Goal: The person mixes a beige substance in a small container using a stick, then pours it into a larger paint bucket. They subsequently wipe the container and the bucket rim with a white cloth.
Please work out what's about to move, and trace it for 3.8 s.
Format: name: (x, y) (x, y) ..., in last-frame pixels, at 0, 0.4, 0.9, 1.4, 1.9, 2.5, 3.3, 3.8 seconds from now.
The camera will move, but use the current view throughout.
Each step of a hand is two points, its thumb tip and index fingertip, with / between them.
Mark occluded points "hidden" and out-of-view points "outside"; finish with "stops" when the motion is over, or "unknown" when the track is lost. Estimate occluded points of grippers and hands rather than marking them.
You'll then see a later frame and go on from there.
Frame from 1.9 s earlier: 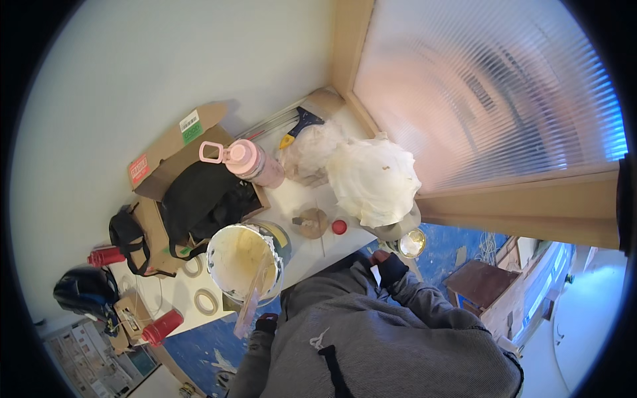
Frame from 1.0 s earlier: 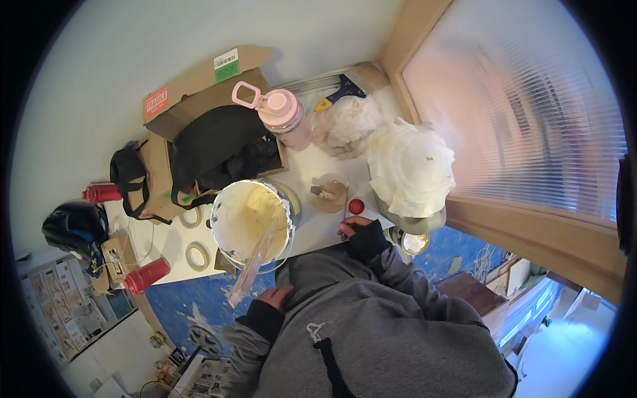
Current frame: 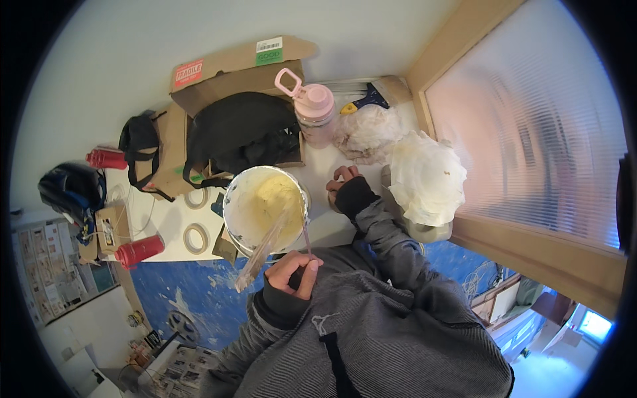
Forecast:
right hand: (333, 193)/(329, 187) (354, 199)/(350, 190) (359, 201)/(355, 195) (362, 206)/(355, 196) (356, 204)/(348, 194) (359, 207)/(352, 196) (349, 206)/(340, 196) (358, 201)/(351, 190)

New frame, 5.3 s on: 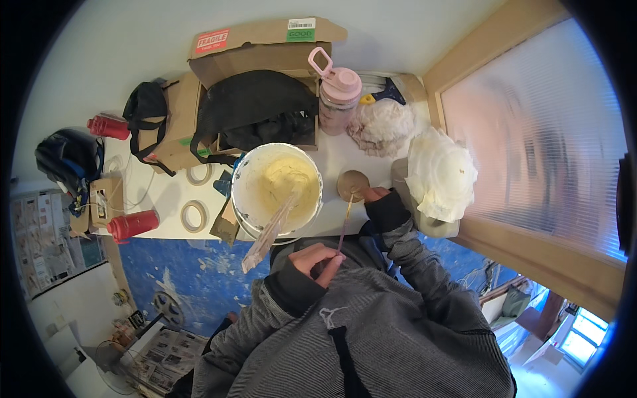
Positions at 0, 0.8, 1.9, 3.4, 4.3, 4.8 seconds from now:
thin pink paintbrush: (345, 225) (349, 251) (208, 313) (168, 329) (270, 360) hidden
small round container of beige paint: (352, 185) (354, 184) (220, 255) (150, 317) (244, 370) (333, 354)
flat metal stirring stick: hidden hidden hidden (143, 316) (247, 378) (345, 358)
left hand: (339, 259)/(342, 256) (335, 280)/(335, 276) (220, 330)/(223, 327) (165, 319)/(178, 322) (248, 356)/(257, 347) (312, 286)/(304, 285)
right hand: (366, 200)/(359, 188) (350, 199)/(361, 156) (228, 265)/(210, 238) (158, 317)/(144, 316) (238, 362)/(243, 377) (317, 351)/(336, 360)

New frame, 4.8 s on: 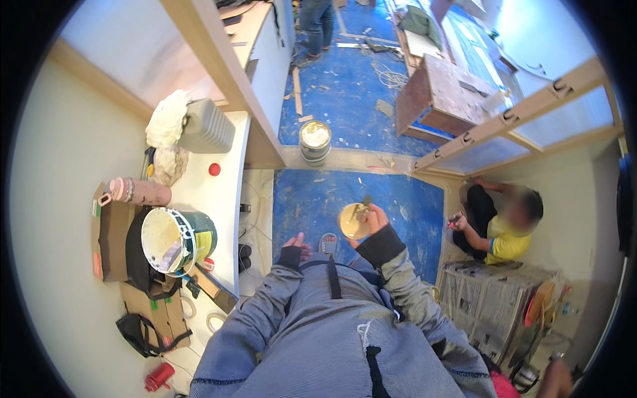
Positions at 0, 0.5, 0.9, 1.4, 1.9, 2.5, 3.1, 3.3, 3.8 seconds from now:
small round container of beige paint: (355, 220) (297, 208) (347, 180) (369, 141) (398, 103) (422, 76) (438, 61) (433, 71) (354, 86)
flat metal stirring stick: (364, 205) (292, 192) (346, 166) (371, 127) hidden hidden (447, 65) (442, 79) hidden
left hand: (299, 233)/(304, 242) (277, 272)/(282, 276) (286, 265)/(291, 270) (289, 212)/(292, 216) (305, 147)/(306, 144) (323, 70)/(323, 75) (375, 31)/(373, 33) (398, 31)/(396, 32) (422, 67)/(422, 68)
right hand: (350, 238)/(364, 217) (307, 223)/(296, 196) (351, 191)/(349, 169) (368, 153)/(373, 134) (395, 112)/(403, 99) (416, 78)/(426, 77) (429, 60)/(443, 63) (425, 66)/(437, 74) (355, 83)/(352, 91)

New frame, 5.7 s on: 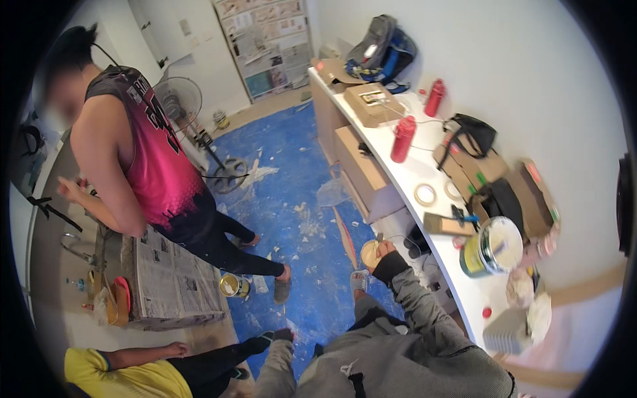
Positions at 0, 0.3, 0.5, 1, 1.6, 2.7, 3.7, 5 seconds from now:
thin pink paintbrush: hidden (287, 227) (271, 170) (230, 127) (196, 148) hidden (146, 187) hidden
small round container of beige paint: (372, 254) (341, 183) (305, 152) (251, 111) (211, 130) (158, 161) (143, 177) (151, 186)
flat metal stirring stick: (379, 240) (333, 178) (304, 141) (247, 106) (204, 131) (151, 164) (138, 181) (147, 193)
green paint can with yellow label and lid: hidden hidden hidden (131, 153) (131, 153) (132, 173) stops
left hand: (295, 325)/(298, 328) (290, 242)/(295, 246) (286, 176)/(287, 180) (249, 125)/(242, 131) (212, 133)/(210, 142) (166, 159)/(161, 157) (147, 176)/(151, 180) (156, 183)/(162, 187)
right hand: (374, 263)/(384, 252) (334, 196)/(338, 181) (308, 162)/(309, 144) (251, 106)/(252, 93) (151, 92)/(151, 90) (121, 167)/(119, 167) (124, 167)/(117, 175) (125, 175)/(123, 176)

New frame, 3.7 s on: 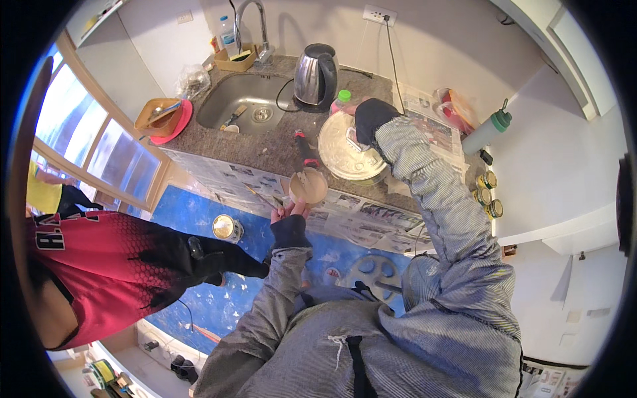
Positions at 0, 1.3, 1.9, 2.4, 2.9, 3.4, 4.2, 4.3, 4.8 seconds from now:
thin pink paintbrush: (264, 198) hidden hidden hidden hidden hidden (250, 220) (255, 213) (271, 193)
small round container of beige paint: (309, 186) (291, 198) (288, 204) (288, 203) (290, 204) (288, 205) (288, 203) (295, 199) (311, 180)
flat metal stirring stick: (302, 174) (279, 186) (275, 191) (277, 190) (277, 191) (277, 193) (276, 190) (283, 185) (302, 167)
green paint can with yellow label and lid: (353, 147) (336, 163) (338, 163) (338, 163) (338, 162) (339, 162) (336, 161) (345, 160) (352, 150)
left hand: (300, 200)/(285, 208) (288, 213)/(276, 223) (286, 218)/(275, 226) (286, 215)/(276, 225) (286, 216)/(276, 226) (286, 217)/(277, 227) (286, 216)/(279, 223) (285, 214)/(278, 222) (302, 196)/(291, 203)
right hand: (357, 136)/(348, 112) (304, 147)/(311, 139) (295, 151)/(297, 141) (294, 153)/(299, 141) (287, 152)/(294, 142) (292, 158)/(297, 148) (294, 150)/(298, 138) (300, 150)/(302, 135) (355, 137)/(344, 114)

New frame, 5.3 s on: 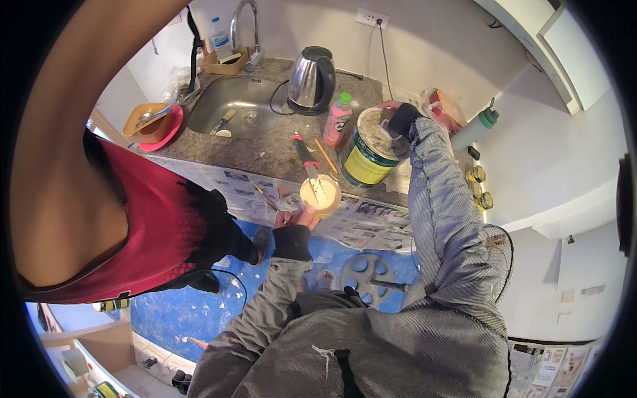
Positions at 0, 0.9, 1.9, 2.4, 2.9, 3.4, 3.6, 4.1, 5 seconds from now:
thin pink paintbrush: (267, 198) (218, 310) outside outside outside outside outside outside outside
small round container of beige paint: (320, 194) (280, 297) outside outside outside outside outside outside outside
flat metal stirring stick: (314, 177) (270, 310) outside outside outside outside outside outside outside
left hand: (303, 211)/(285, 216) (269, 315)/(251, 320) outside outside outside outside outside outside outside
right hand: (376, 125)/(369, 106) (273, 305)/(272, 296) outside outside outside outside outside outside outside

